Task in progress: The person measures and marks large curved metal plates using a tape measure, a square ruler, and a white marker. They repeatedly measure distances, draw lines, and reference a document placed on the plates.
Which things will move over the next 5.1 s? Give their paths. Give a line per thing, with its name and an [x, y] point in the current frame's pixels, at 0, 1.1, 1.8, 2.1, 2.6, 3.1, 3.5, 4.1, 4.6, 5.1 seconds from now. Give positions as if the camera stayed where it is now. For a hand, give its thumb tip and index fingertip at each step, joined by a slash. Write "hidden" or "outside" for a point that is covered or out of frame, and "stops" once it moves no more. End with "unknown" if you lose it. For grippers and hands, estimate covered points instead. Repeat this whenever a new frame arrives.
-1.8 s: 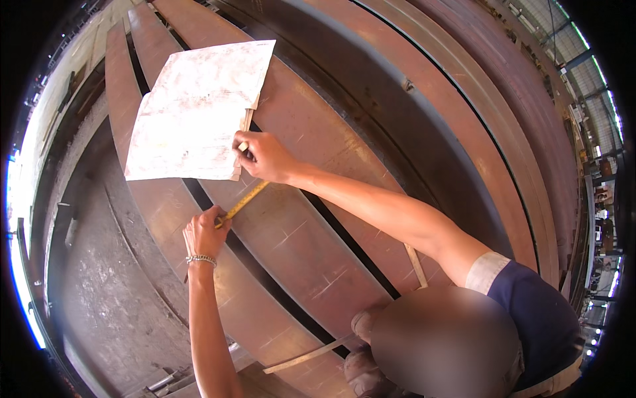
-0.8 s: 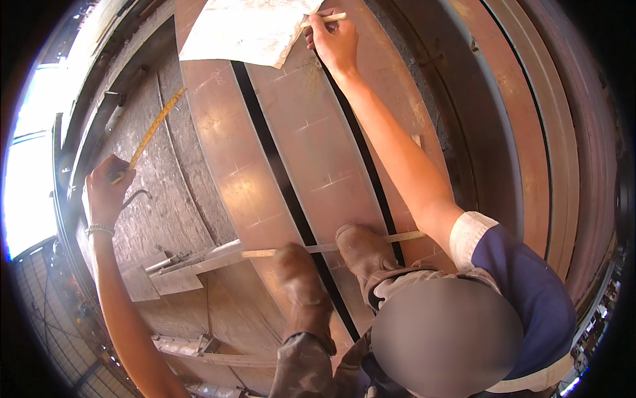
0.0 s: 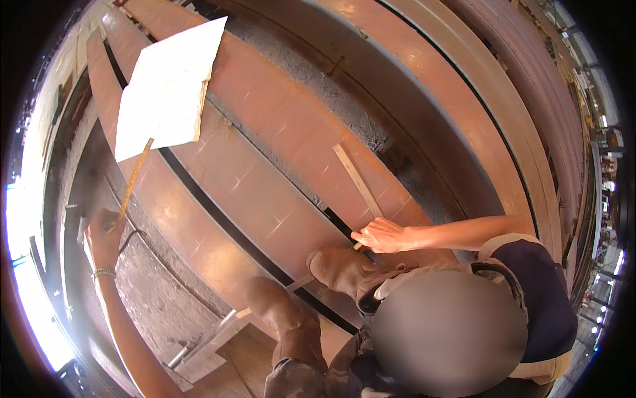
yellow tape measure: [131, 185] [161, 205] [177, 211] [178, 209] [179, 213] [176, 231] [183, 256] [180, 259] [174, 257] [167, 246]
white chalk marker: [359, 245] [384, 219] [395, 209] [393, 204] [360, 180] hidden hidden hidden hidden hidden
L-shaped metal square ruler: [303, 282] [338, 159] [334, 155] [336, 152] [325, 151] stops
white paper document: [167, 92] [167, 92] [167, 92] [167, 92] [167, 92] [162, 93] [169, 93] [168, 106] [160, 93] outside
left hand: [121, 219]/[114, 216] [152, 226]/[148, 222] [166, 231]/[162, 227] [168, 229]/[163, 225] [171, 233]/[165, 228] [175, 254]/[170, 252] [188, 276]/[184, 276] [184, 277]/[182, 275] [185, 284]/[184, 283] [184, 281]/[181, 279]
right hand: [366, 245]/[359, 237] [380, 222]/[390, 213] [387, 223]/[397, 205] [388, 218]/[397, 200] [359, 196]/[370, 184] [202, 97]/[207, 80] [191, 82]/[190, 78] [179, 152]/[173, 139] [151, 123]/[155, 118] outside

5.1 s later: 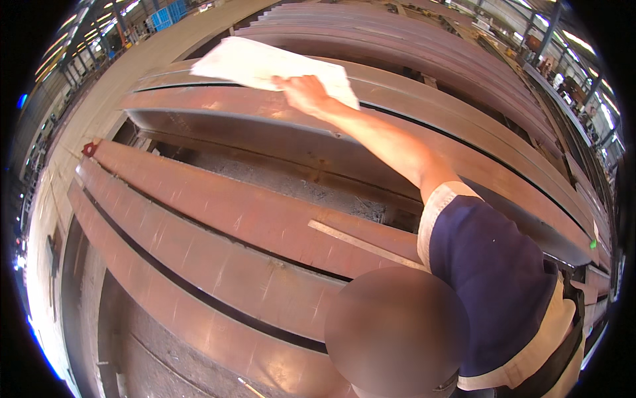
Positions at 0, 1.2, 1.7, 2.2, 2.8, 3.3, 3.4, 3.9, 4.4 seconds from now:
yellow tape measure: [252, 389] hidden outside [264, 365] [257, 359] stops
white chalk marker: hidden hidden hidden [289, 209] [283, 264] [284, 275] [282, 276] [246, 315] [250, 316]
white paper document: [273, 70] [391, 128] stops
left hand: outside outside outside [262, 386]/[256, 385] [254, 380]/[247, 377] stops
right hand: [285, 92]/[277, 85] [387, 159]/[389, 142] [360, 138]/[366, 137] [274, 203]/[289, 213] [273, 262]/[284, 271] [274, 271]/[284, 280] [273, 274]/[283, 282] [242, 323]/[249, 322] [247, 323]/[253, 323]

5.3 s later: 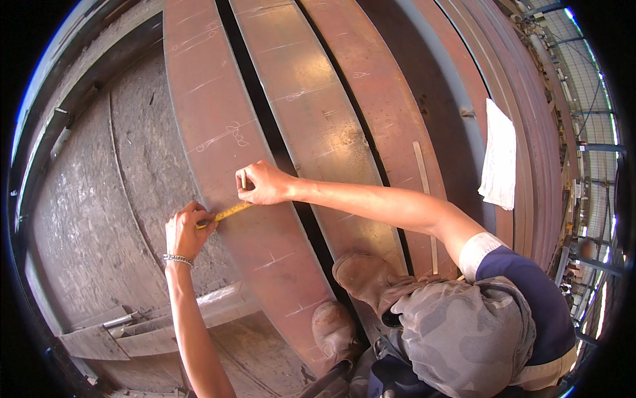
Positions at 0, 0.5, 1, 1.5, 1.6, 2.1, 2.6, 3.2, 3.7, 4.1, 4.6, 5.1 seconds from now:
yellow tape measure: [230, 211] [226, 214] [241, 206] [218, 148] [218, 143] [216, 150] [216, 148] [204, 154] [203, 154] [204, 155] [217, 147] [218, 148]
white chalk marker: [243, 180] [241, 185] [280, 128] [312, 110] [310, 112] [309, 118] [301, 116] [223, 116] [221, 120] [212, 101] [261, 80] [265, 82]
right hand: [242, 193]/[246, 192] [239, 199]/[245, 196] [267, 132]/[271, 136] [299, 111]/[300, 117] [298, 113]/[300, 118] [297, 119]/[299, 124] [289, 119]/[291, 123] [218, 129]/[225, 131] [217, 134]/[224, 135] [205, 111]/[211, 107] [250, 87]/[254, 88] [253, 87]/[257, 91]

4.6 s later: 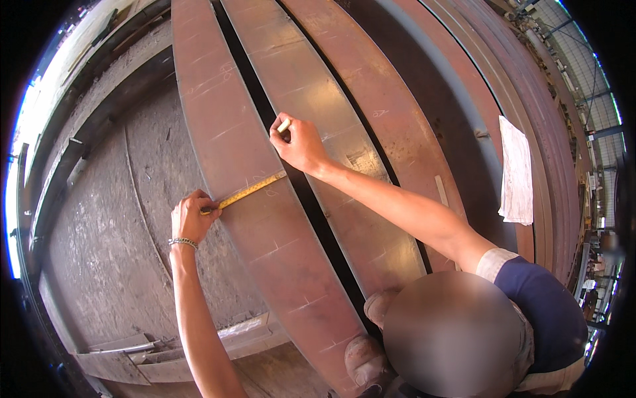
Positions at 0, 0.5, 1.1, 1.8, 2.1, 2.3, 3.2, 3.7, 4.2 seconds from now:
yellow tape measure: [242, 193] [243, 194] [242, 193] [240, 194] [241, 194] [240, 195] [223, 204] [222, 204] [234, 197]
white chalk marker: [282, 126] [287, 129] [288, 129] [263, 153] [263, 153] [262, 157] [220, 176] [219, 180] [223, 149]
right hand: [273, 134]/[276, 136] [275, 134]/[279, 138] [277, 133]/[281, 137] [264, 165]/[270, 164] [264, 166]/[268, 164] [263, 168]/[268, 165] [215, 188]/[222, 185] [216, 193]/[221, 188] [217, 150]/[219, 147]

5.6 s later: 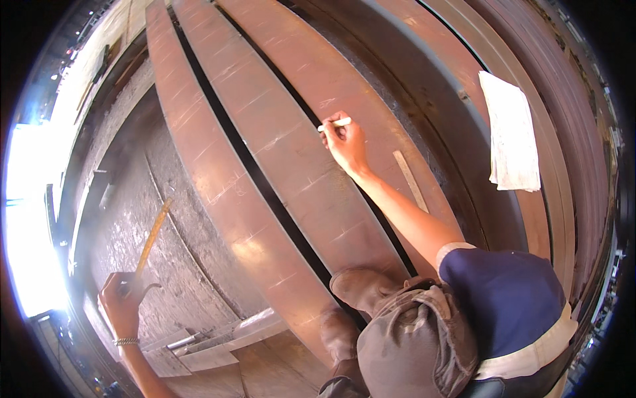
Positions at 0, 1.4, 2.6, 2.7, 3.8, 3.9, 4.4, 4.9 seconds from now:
yellow tape measure: [148, 246] [285, 146] [272, 156] [272, 153] [273, 152] [274, 152] [279, 145] [279, 146]
white chalk marker: [335, 123] [417, 122] [283, 122] [281, 121] [278, 111] [283, 107] [303, 91] [304, 92]
left hand: [135, 281]/[130, 276] [264, 162]/[261, 158] [260, 167]/[255, 163] stops
right hand: [324, 122]/[324, 127] [409, 116]/[407, 120] [281, 128]/[285, 131] [279, 129]/[283, 132] [272, 117]/[275, 115] [277, 112]/[281, 110] [293, 95]/[297, 98] [294, 96]/[298, 98]

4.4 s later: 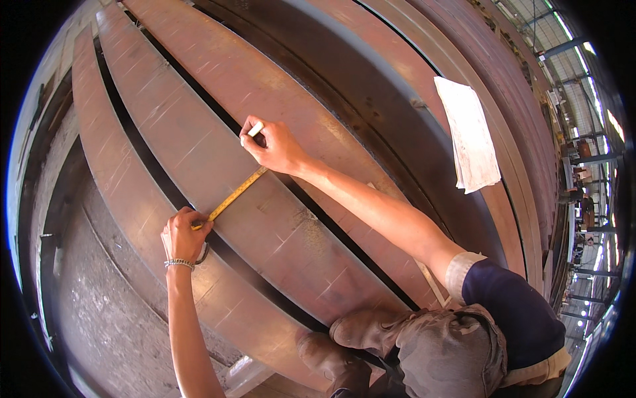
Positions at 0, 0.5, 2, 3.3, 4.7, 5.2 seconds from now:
yellow tape measure: [231, 198] [231, 198] [228, 200] [220, 210] [215, 218] [215, 218]
white chalk marker: [253, 130] [254, 131] [246, 152] [222, 153] [205, 189] [205, 193]
right hand: [242, 137]/[247, 140] [242, 137]/[247, 139] [246, 164]/[251, 164] [214, 165]/[218, 164] [205, 205]/[209, 201] [208, 207]/[211, 202]

